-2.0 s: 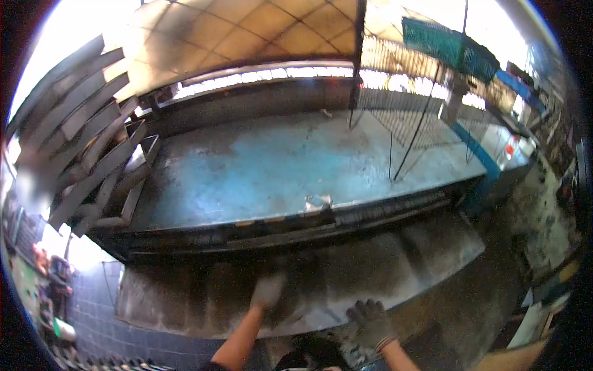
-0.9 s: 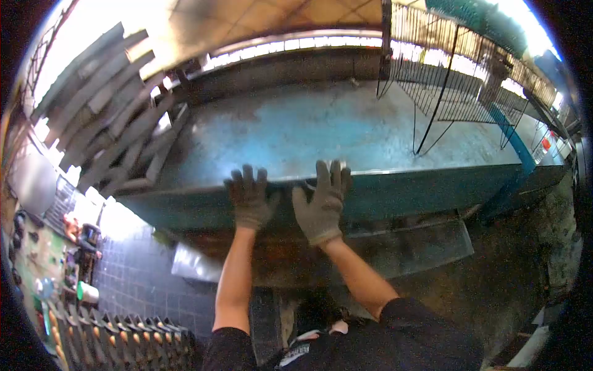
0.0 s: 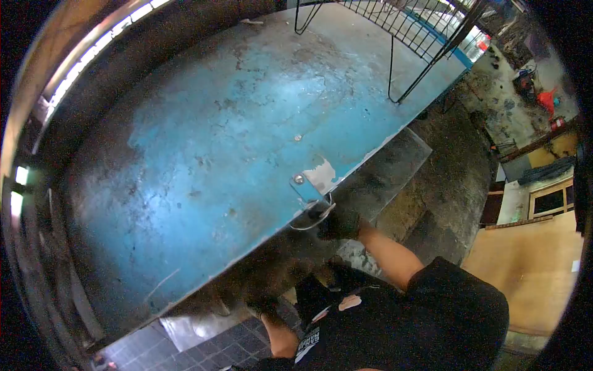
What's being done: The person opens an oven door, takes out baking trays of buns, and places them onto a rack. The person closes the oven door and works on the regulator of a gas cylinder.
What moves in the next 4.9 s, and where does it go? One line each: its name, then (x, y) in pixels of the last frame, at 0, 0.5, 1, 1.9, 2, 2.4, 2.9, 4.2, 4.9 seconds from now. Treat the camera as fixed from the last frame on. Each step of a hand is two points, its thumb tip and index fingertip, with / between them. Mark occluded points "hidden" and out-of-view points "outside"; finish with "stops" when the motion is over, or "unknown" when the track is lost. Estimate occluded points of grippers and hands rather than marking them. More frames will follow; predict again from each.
lower blue metal oven door: (301, 250) (285, 234) (259, 221) stops
left hand: (247, 288)/(248, 284) (211, 279)/(214, 270) (278, 338)/(276, 334) outside outside outside outside outside outside
right hand: (317, 222)/(311, 215) (319, 225)/(313, 204) (340, 251)/(335, 239) (349, 352)/(352, 343) (342, 370)/(345, 360) outside outside outside outside

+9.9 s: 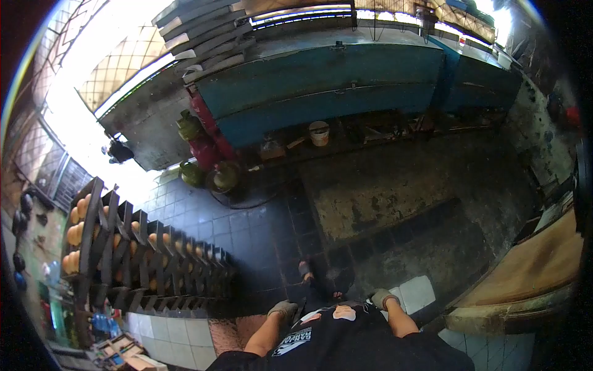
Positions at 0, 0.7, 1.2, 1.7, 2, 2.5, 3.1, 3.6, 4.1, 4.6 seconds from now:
left hand: (296, 310)/(295, 306) (287, 305)/(287, 304) (266, 278)/(266, 278) (240, 258)/(241, 262) (239, 264)/(242, 267) (224, 212)/(226, 216) (208, 153)/(206, 156) (216, 160)/(214, 158) (216, 165)/(216, 163) (218, 166)/(217, 162)
right hand: (373, 297)/(372, 296) (367, 292)/(364, 291) (340, 261)/(340, 259) (276, 215)/(284, 215) (260, 198)/(270, 198) (266, 176)/(272, 179) (234, 154)/(235, 156) (238, 178)/(238, 179) stops

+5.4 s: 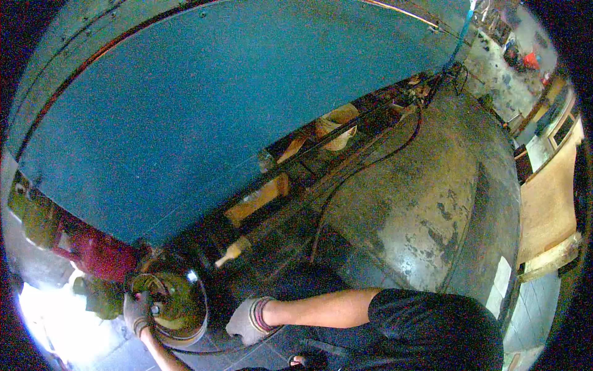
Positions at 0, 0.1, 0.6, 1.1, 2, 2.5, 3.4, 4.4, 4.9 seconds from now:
gas regulator with red knob: (150, 302) (150, 303) (149, 303) (149, 303) (148, 304) (149, 303) (155, 303) (162, 292) (164, 289)
left hand: (143, 294)/(135, 293) (141, 295)/(133, 294) (141, 294)/(135, 296) (143, 294)/(134, 296) (140, 296)/(132, 294) (140, 296)/(133, 293) (144, 292)/(139, 290) (131, 301)/(137, 303) (132, 300)/(139, 299)
right hand: (250, 341)/(242, 334) (250, 341)/(243, 334) (251, 341)/(243, 333) (252, 340)/(244, 333) (250, 340)/(243, 333) (252, 340)/(244, 334) (240, 346)/(240, 338) (146, 289)/(143, 281) (155, 294)/(156, 287)

